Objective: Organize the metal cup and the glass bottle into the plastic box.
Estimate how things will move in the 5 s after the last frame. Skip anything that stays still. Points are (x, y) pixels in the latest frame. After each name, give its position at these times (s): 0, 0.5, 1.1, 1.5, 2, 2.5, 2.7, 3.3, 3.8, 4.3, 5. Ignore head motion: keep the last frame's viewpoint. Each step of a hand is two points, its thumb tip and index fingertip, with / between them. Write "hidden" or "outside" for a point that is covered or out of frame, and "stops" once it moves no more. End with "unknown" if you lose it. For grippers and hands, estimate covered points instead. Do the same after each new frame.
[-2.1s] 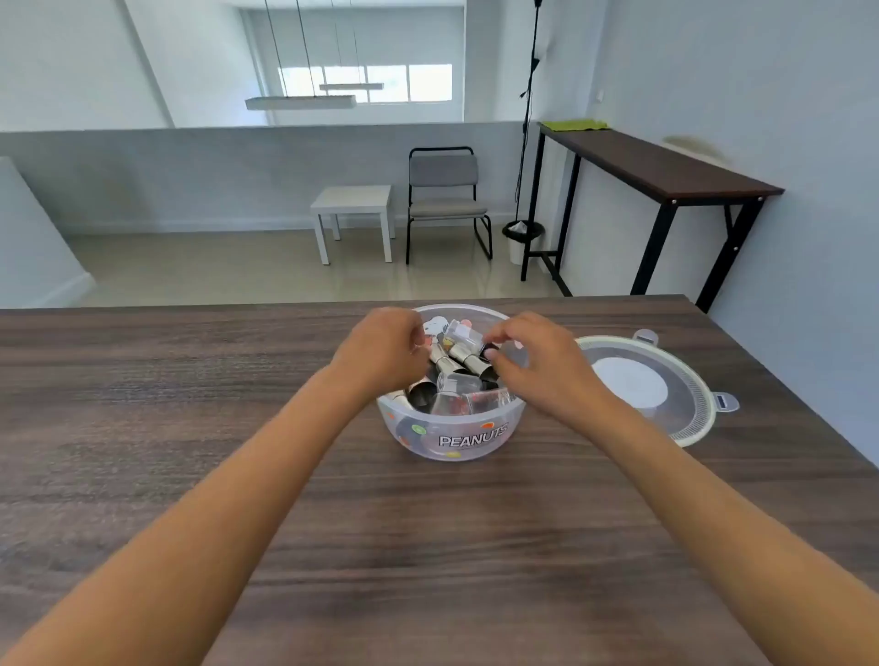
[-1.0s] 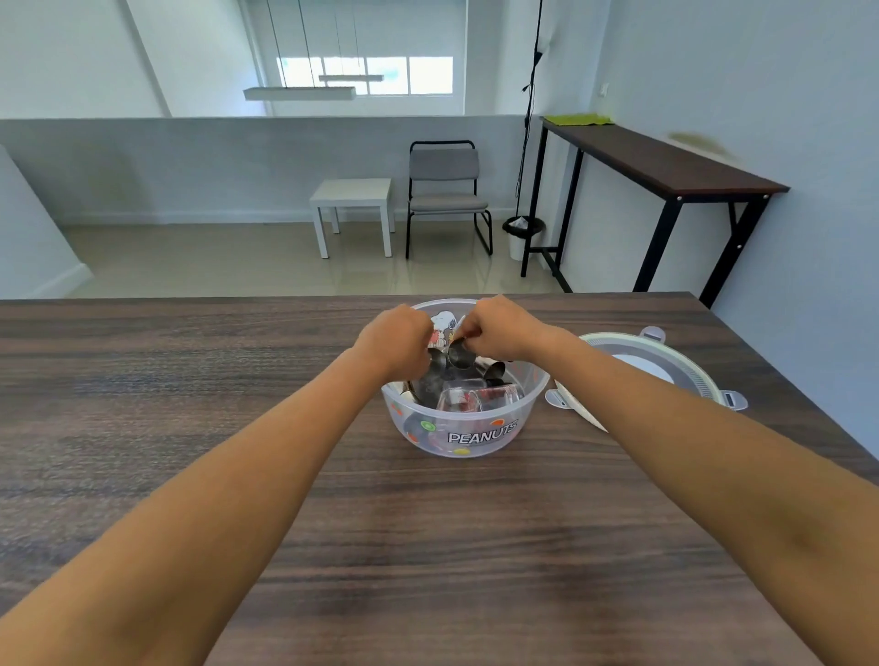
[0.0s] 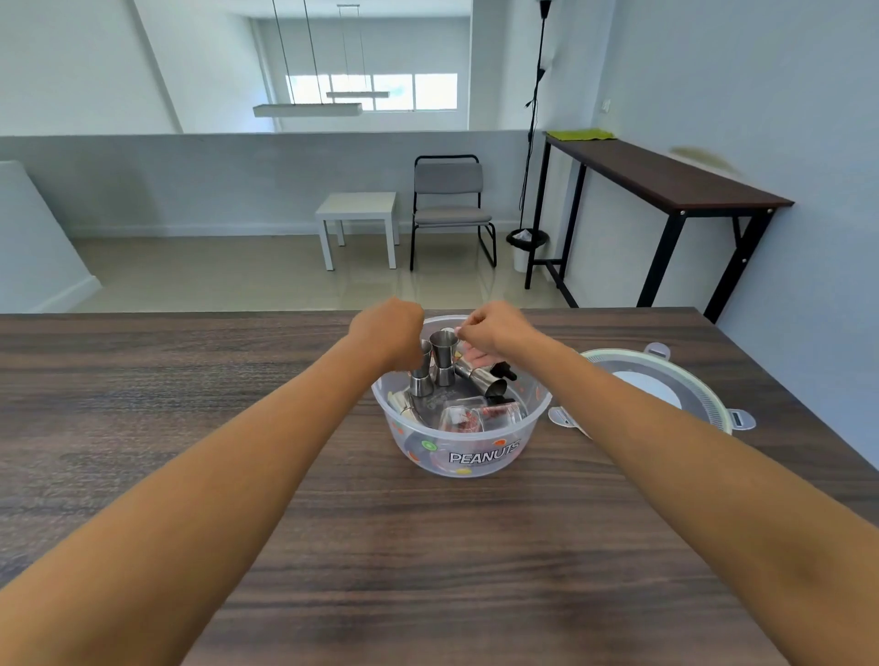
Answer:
steel jigger cup: (404, 405) (416, 410) (406, 386) (406, 391) (412, 395) stops
steel jigger cup: (482, 380) (482, 380) (477, 373) (480, 363) (538, 349) (554, 355) (556, 353) (545, 357) (497, 359) (471, 358) (470, 354)
glass dropper bottle with black cap: (488, 363) (488, 363) (488, 363) (488, 363) (507, 373) (509, 379) (501, 385) (483, 366) (446, 375) (437, 379) (460, 384)
glass dropper bottle with black cap: (471, 404) (471, 404) (471, 404) (471, 404) (489, 387) (493, 390) (488, 398) (460, 398) (440, 393) (424, 397) (440, 403)
left hand: (414, 357)/(407, 355) (428, 415)/(431, 392) (393, 363)/(393, 354) (397, 353)/(397, 335) (480, 379)/(491, 360) (488, 399)/(495, 366) (486, 399)/(492, 377) (486, 374)/(479, 360) (444, 359)/(434, 356) (440, 364)/(433, 357) (453, 373)/(451, 362)
right hand: (467, 333)/(464, 337) (501, 383)/(491, 374) (504, 348)/(500, 354) (501, 340)/(492, 345) (552, 326)/(540, 336) (567, 327)/(552, 337) (567, 325)/(552, 333) (559, 328)/(544, 334) (514, 335)/(516, 343) (490, 340)/(492, 350) (462, 391)/(456, 366)

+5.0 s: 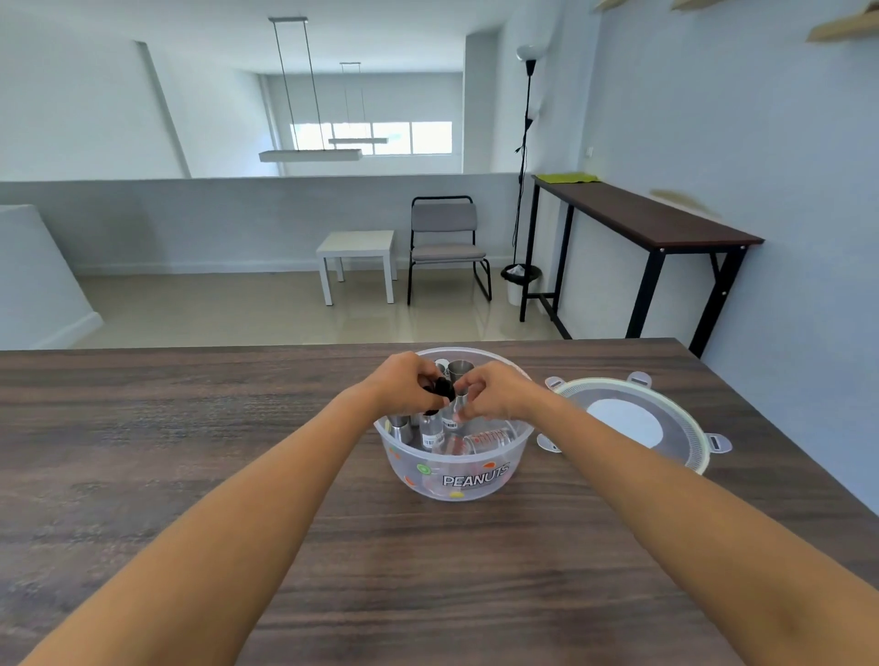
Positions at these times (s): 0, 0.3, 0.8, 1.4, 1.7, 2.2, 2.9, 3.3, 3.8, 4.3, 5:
glass dropper bottle with black cap: (450, 409) (455, 411) (485, 391) (479, 391) (480, 388) hidden hidden (481, 381) stops
glass dropper bottle with black cap: (431, 426) (435, 424) (434, 412) (434, 418) (439, 409) (498, 405) (502, 397) stops
clear shot glass with red markings: (449, 445) (449, 445) (449, 445) (449, 445) (449, 445) (449, 445) (449, 445) (449, 445) (440, 441) (440, 431) (436, 431)
clear shot glass with red markings: (486, 441) (486, 441) (486, 441) (486, 441) (486, 441) (486, 441) (486, 441) (486, 441) (477, 436) (478, 426) (475, 425)
left hand: (445, 401)/(444, 390) (438, 402)/(438, 394) (437, 402)/(442, 392) (436, 404)/(430, 391) (440, 394)/(436, 383) (498, 393)/(498, 384) (497, 382)/(497, 350) (450, 437)/(438, 427) (460, 453)/(434, 443) (438, 445)/(427, 417) (428, 424)/(436, 419)
right hand: (454, 418)/(448, 395) (456, 422)/(462, 406) (487, 394)/(491, 376) (482, 378)/(481, 362) (476, 366)/(485, 344) (519, 388)/(519, 397) (527, 392)/(522, 398) (502, 414)/(486, 403) (488, 449)/(465, 444) (487, 442)/(480, 401) (493, 417)/(482, 419)

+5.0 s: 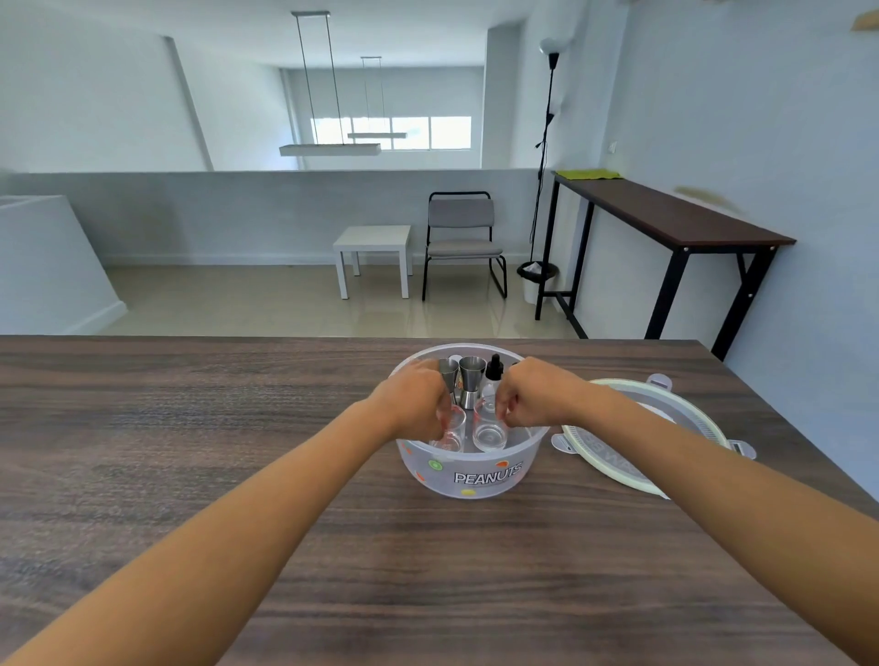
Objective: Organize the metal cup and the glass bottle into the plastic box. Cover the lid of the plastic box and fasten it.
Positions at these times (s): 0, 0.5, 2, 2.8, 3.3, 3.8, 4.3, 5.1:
round plastic clip lid: (647, 426) (647, 426) (663, 437) (695, 414) (732, 356) (625, 342) (476, 382) (465, 408)
clear shot glass with red markings: (449, 427) (444, 412) (455, 408) (455, 408) (455, 408) (455, 408) hidden hidden
clear shot glass with red markings: (489, 423) (476, 405) hidden (477, 409) (477, 409) (477, 409) hidden hidden
left hand: (441, 420)/(449, 415) (438, 397)/(437, 390) (592, 363)/(584, 371) (640, 371)/(605, 376) (565, 281)/(614, 320) (516, 310)/(509, 310) (390, 358)/(382, 363) (383, 382)/(379, 377)
right hand: (507, 415)/(496, 417) (490, 394)/(483, 397) (697, 430)/(685, 433) (774, 454)/(776, 444) (858, 395)/(839, 380) (692, 356)/(699, 354) (557, 378)/(557, 379) (550, 395)/(540, 398)

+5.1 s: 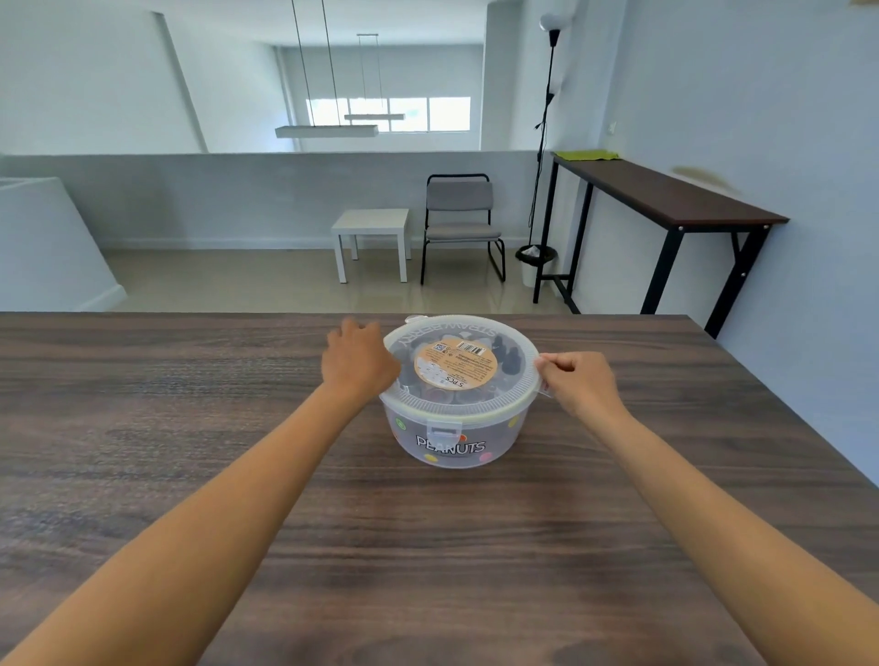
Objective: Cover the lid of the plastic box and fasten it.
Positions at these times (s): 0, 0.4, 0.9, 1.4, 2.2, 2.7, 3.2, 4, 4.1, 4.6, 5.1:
left hand: (380, 349)/(377, 346) (449, 353)/(442, 331) (452, 354)/(444, 329) (441, 342)/(442, 327) (431, 349)/(434, 328) (392, 346)/(369, 359) (382, 363)/(372, 389) (409, 351)/(420, 332) (414, 352)/(422, 333) (431, 363)/(413, 362) (406, 347)/(390, 369)
right hand: (539, 360)/(531, 364) (510, 393)/(541, 364) (517, 399)/(545, 376) (483, 400)/(513, 355) (449, 426)/(450, 395) (463, 396)/(450, 343) (459, 399)/(440, 368) (487, 389)/(483, 356) (499, 382)/(491, 352) (500, 357)/(493, 335) (478, 388)/(460, 360)

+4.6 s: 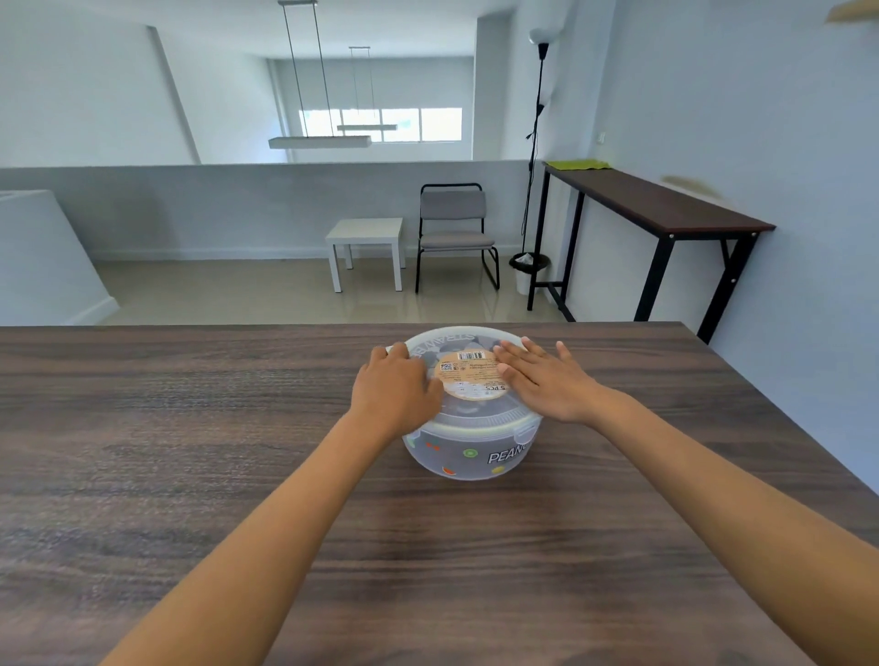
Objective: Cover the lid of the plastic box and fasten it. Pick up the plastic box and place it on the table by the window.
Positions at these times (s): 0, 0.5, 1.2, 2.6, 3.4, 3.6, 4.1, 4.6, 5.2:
clear plastic Peanuts box: (470, 426) (465, 426) (465, 426) (465, 426) (473, 406) (480, 378) (435, 402) (166, 549) hidden
round plastic clip lid: (472, 375) (471, 375) (467, 378) (470, 376) (473, 353) (477, 321) (427, 334) (147, 449) hidden
left hand: (432, 374)/(414, 372) (406, 358)/(391, 380) (448, 325)/(448, 326) (420, 326)/(384, 311) (411, 344)/(418, 379) (422, 326)/(424, 363) (354, 353)/(361, 383) outside/(48, 543) unknown
right hand: (500, 367)/(493, 345) (480, 398)/(460, 371) (480, 401)/(459, 371) (520, 358)/(558, 330) (533, 353)/(529, 381) (536, 317)/(530, 343) (487, 344)/(487, 365) (243, 433)/(266, 446) unknown

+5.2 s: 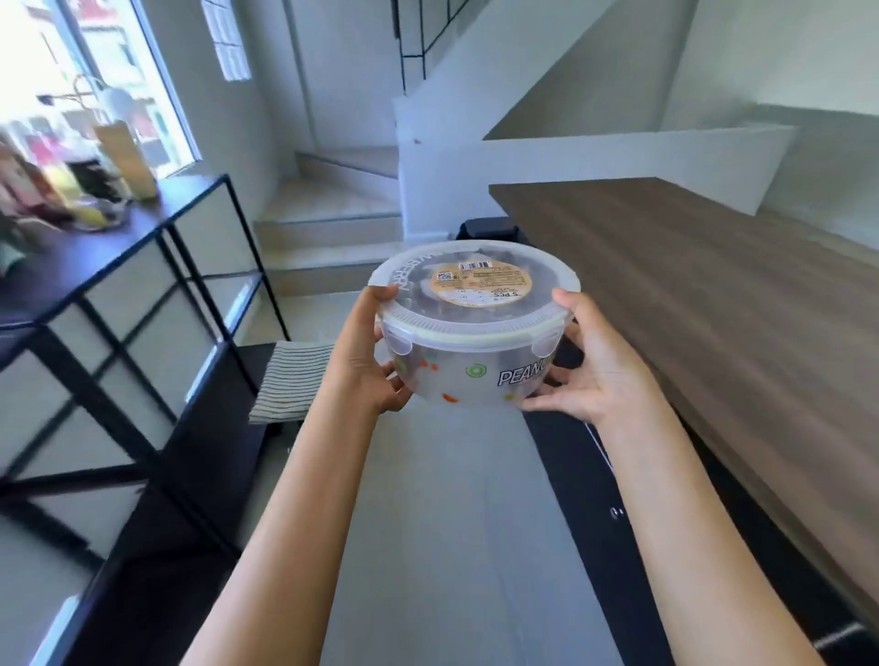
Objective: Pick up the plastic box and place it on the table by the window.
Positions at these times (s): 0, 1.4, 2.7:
clear plastic Peanuts box: (474, 346) outside outside
round plastic clip lid: (475, 286) outside outside
left hand: (406, 295)/(410, 320) outside outside
right hand: (539, 299)/(533, 317) outside outside

